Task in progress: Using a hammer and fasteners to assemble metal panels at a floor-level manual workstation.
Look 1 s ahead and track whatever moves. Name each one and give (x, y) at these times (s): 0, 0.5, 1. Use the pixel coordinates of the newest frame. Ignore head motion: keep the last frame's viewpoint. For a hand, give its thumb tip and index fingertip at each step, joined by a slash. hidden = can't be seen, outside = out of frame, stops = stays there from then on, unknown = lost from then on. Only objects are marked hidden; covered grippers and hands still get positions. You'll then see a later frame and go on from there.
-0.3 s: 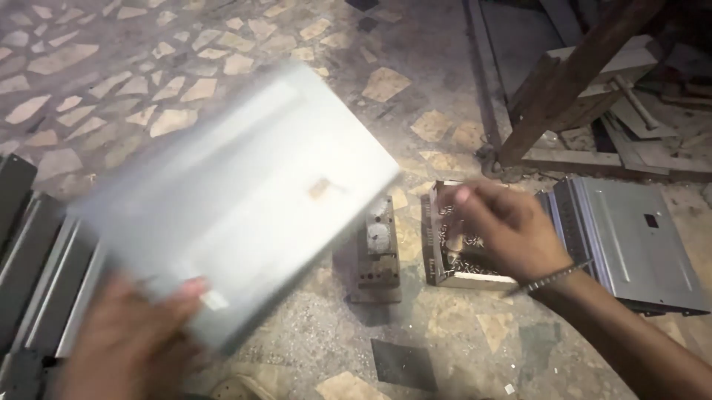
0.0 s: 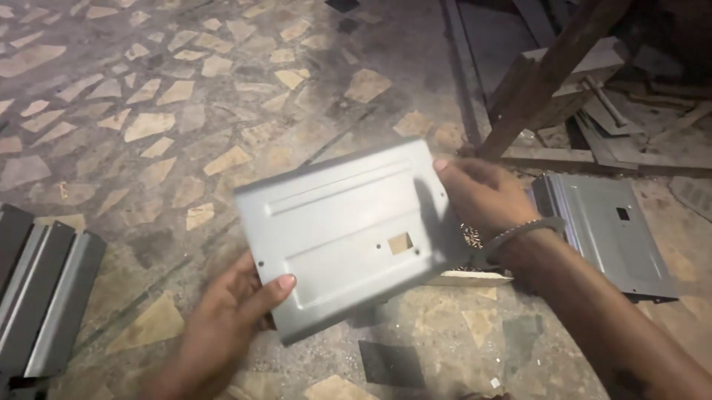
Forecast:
gray metal panel with square cutout: (349, 237) (398, 156) (378, 227)
left hand: (283, 274)/(279, 246) (319, 200)/(302, 201) (346, 233)/(316, 255)
right hand: (448, 162)/(452, 164) (417, 213)/(422, 202) (392, 275)/(404, 252)

